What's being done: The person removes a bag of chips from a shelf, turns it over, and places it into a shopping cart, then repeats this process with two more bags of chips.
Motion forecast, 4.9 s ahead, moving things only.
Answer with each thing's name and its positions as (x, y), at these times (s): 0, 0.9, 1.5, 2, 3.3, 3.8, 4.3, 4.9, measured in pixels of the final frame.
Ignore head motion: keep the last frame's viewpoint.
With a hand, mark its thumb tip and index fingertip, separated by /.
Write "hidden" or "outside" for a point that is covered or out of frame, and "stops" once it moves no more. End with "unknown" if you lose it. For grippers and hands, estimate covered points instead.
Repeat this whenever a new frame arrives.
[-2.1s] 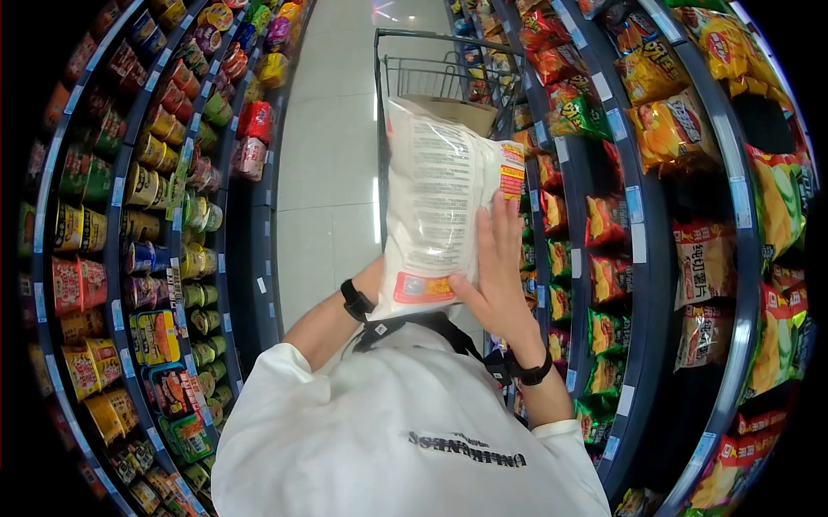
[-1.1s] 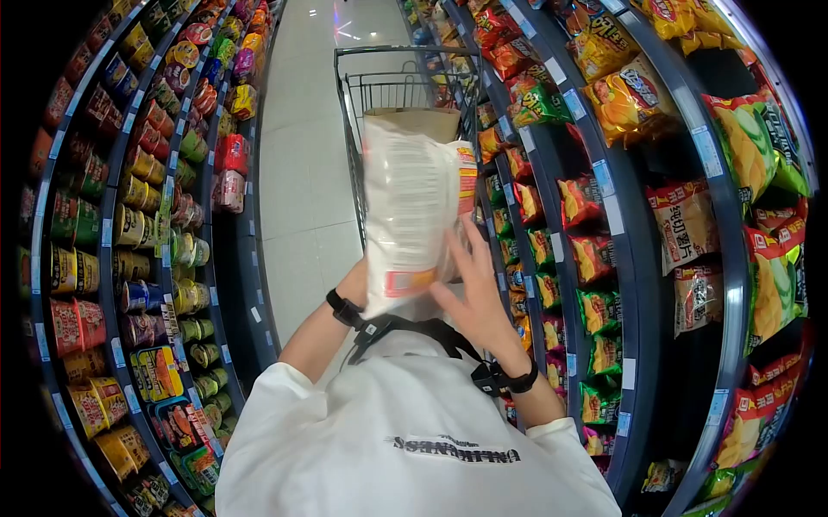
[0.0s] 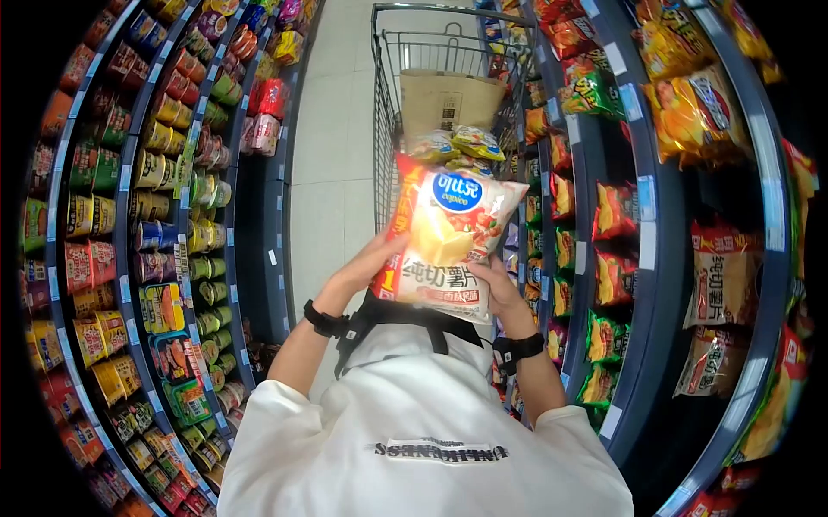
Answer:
white and red Copico chip bag: (449, 239) (413, 187) (415, 197) (415, 201) (407, 128) stops
white and red Copico chip bag: hidden (465, 198) (465, 198) (465, 198) (455, 205) (460, 200) (467, 159) (465, 125)
left hand: (409, 236)/(407, 215) (404, 204)/(390, 179) (408, 215)/(396, 197) (402, 213)/(394, 223) (413, 192)/(402, 187) (448, 226)/(438, 217) (452, 179)/(445, 169) (422, 188)/(416, 173)
right hand: (469, 267)/(467, 240) (418, 216)/(435, 191) (436, 243)/(442, 231) (421, 227)/(429, 215) (469, 210)/(479, 204) (468, 225)/(476, 224) (486, 178)/(488, 178) (476, 175)/(482, 161)

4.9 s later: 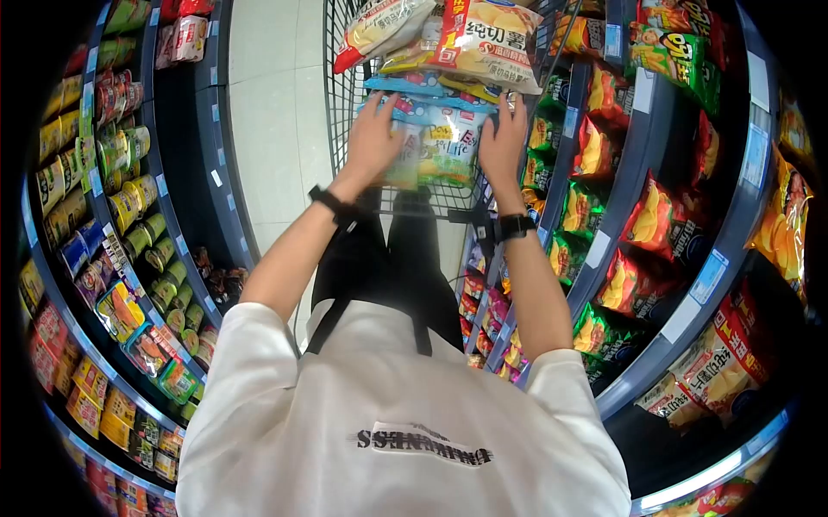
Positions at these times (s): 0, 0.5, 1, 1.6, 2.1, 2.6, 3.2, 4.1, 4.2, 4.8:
wire shopping cart: (433, 71) (433, 71) (452, 59) (444, 42) (429, 51) (453, 56) (448, 43) (428, 137) (419, 154) (437, 220)
left hand: (402, 127)/(394, 102) (373, 213)/(369, 196) (369, 211)/(369, 202) (363, 209)/(358, 200) (363, 209)/(351, 202) (368, 206)/(359, 192) (366, 223)/(363, 214) (369, 281)/(358, 247) (365, 289)/(354, 260) (360, 322)/(350, 294)
right hand: (491, 119)/(503, 97) (463, 211)/(465, 196) (458, 247)/(458, 238) (435, 326)/(438, 317) (454, 346)/(454, 337) (445, 336)/(445, 328) (446, 241)/(453, 221) (427, 287)/(446, 253) (422, 293)/(439, 261) (417, 329)/(425, 306)

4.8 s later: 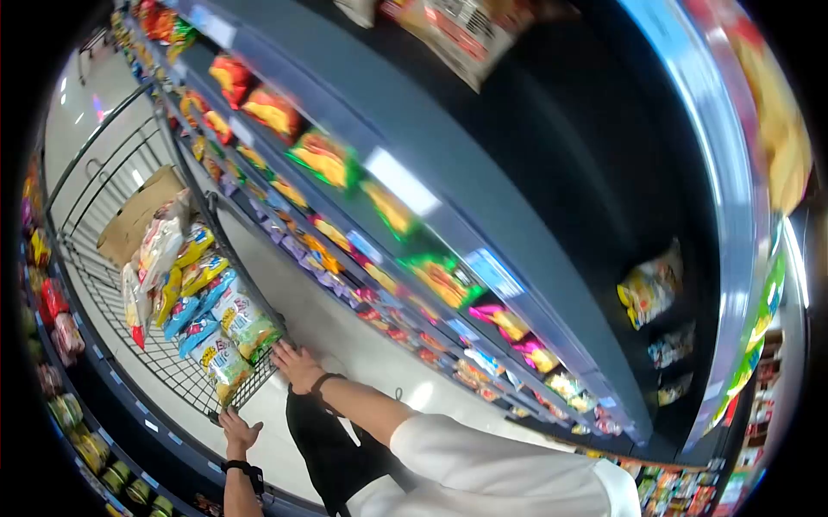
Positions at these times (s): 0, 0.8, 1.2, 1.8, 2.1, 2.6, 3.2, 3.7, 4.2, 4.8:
wire shopping cart: (175, 269) (228, 339) (274, 385) (368, 449) (399, 457) (436, 477) (460, 487) (472, 487) (468, 493) (468, 493)
white and green Powers Easy Life snack bag: (221, 364) (221, 364) (221, 364) (221, 364) (221, 364) (221, 364) (221, 364) (221, 364) (221, 364) (464, 498)
left hand: (261, 428)/(227, 408) (323, 470)/(284, 448) (367, 486)/(334, 474) (430, 499)/(400, 494) (448, 501)/(419, 498) (468, 508)/(442, 508) (484, 508)/(460, 509) (493, 508)/(471, 509) (482, 506)/(471, 506) (475, 506)/(464, 510)
right hand: (294, 383)/(273, 356) (363, 434)/(341, 408) (403, 456)/(381, 430) (457, 470)/(444, 453) (473, 475)/(460, 461) (497, 483)/(484, 472) (509, 487)/(500, 476) (516, 486)/(509, 476) (502, 496)/(499, 492) (477, 493)/(476, 483)

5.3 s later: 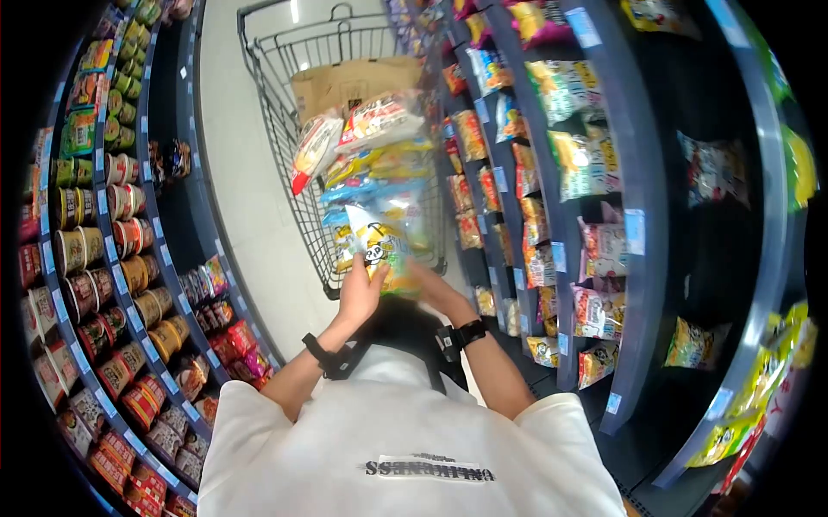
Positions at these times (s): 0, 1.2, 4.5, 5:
white and green Powers Easy Life snack bag: (384, 246) (566, 364) hidden hidden
left hand: (384, 268)/(369, 261) (604, 423)/(613, 399) unknown
right hand: (412, 263)/(398, 268) (592, 432)/(600, 416) unknown

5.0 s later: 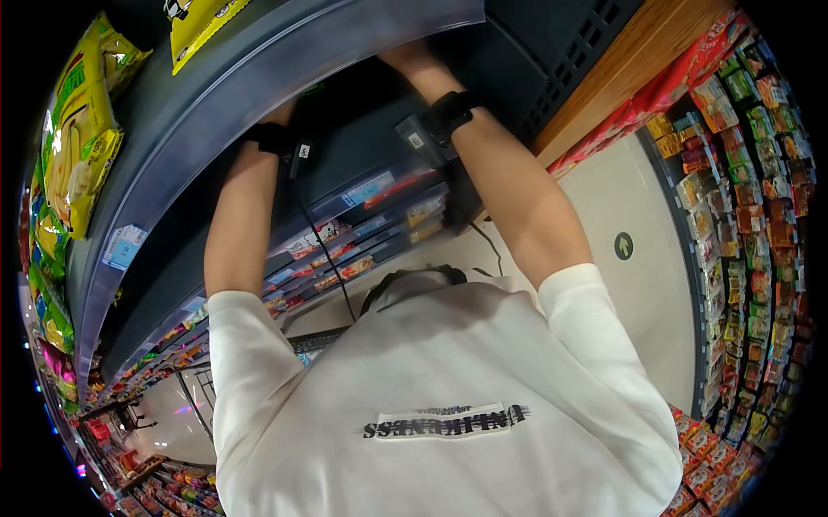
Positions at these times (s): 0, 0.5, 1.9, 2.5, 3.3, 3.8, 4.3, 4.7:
white and green Powers Easy Life snack bag: hidden hidden hidden hidden (304, 91) (318, 78) (334, 68) (343, 38)

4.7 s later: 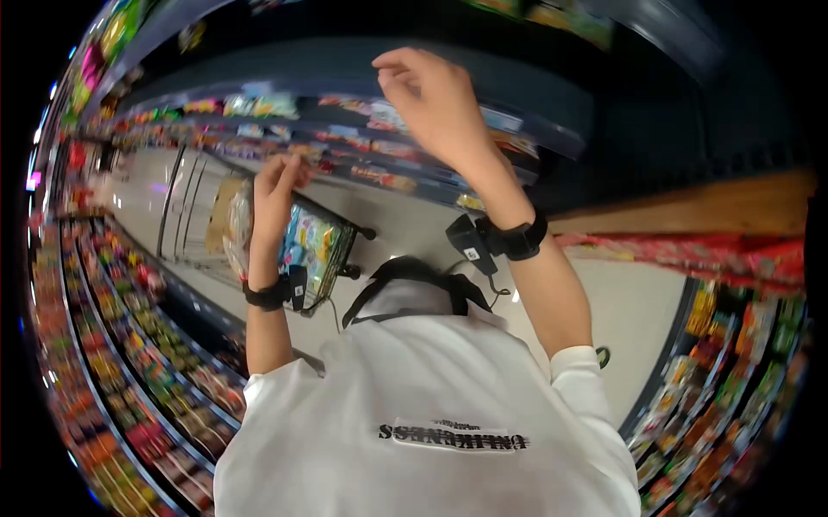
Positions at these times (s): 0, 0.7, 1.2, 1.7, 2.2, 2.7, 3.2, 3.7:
white and green Powers Easy Life snack bag: (320, 239) (320, 239) (315, 236) (315, 247) (261, 241) (304, 205) (446, 178) (457, 83)
left hand: (295, 159)/(303, 171) (277, 281)/(281, 279) (300, 251)/(309, 254) (289, 250)/(302, 247) (243, 255)/(251, 249) (269, 238)/(274, 206) (408, 187)/(403, 155) (408, 91)/(403, 44)
right hand: (389, 80)/(385, 68) (247, 255)/(250, 255) (309, 235)/(312, 221) (306, 241)/(320, 238) (251, 244)/(262, 230) (306, 239)/(320, 208) (474, 216)/(495, 175) (480, 105)/(496, 83)

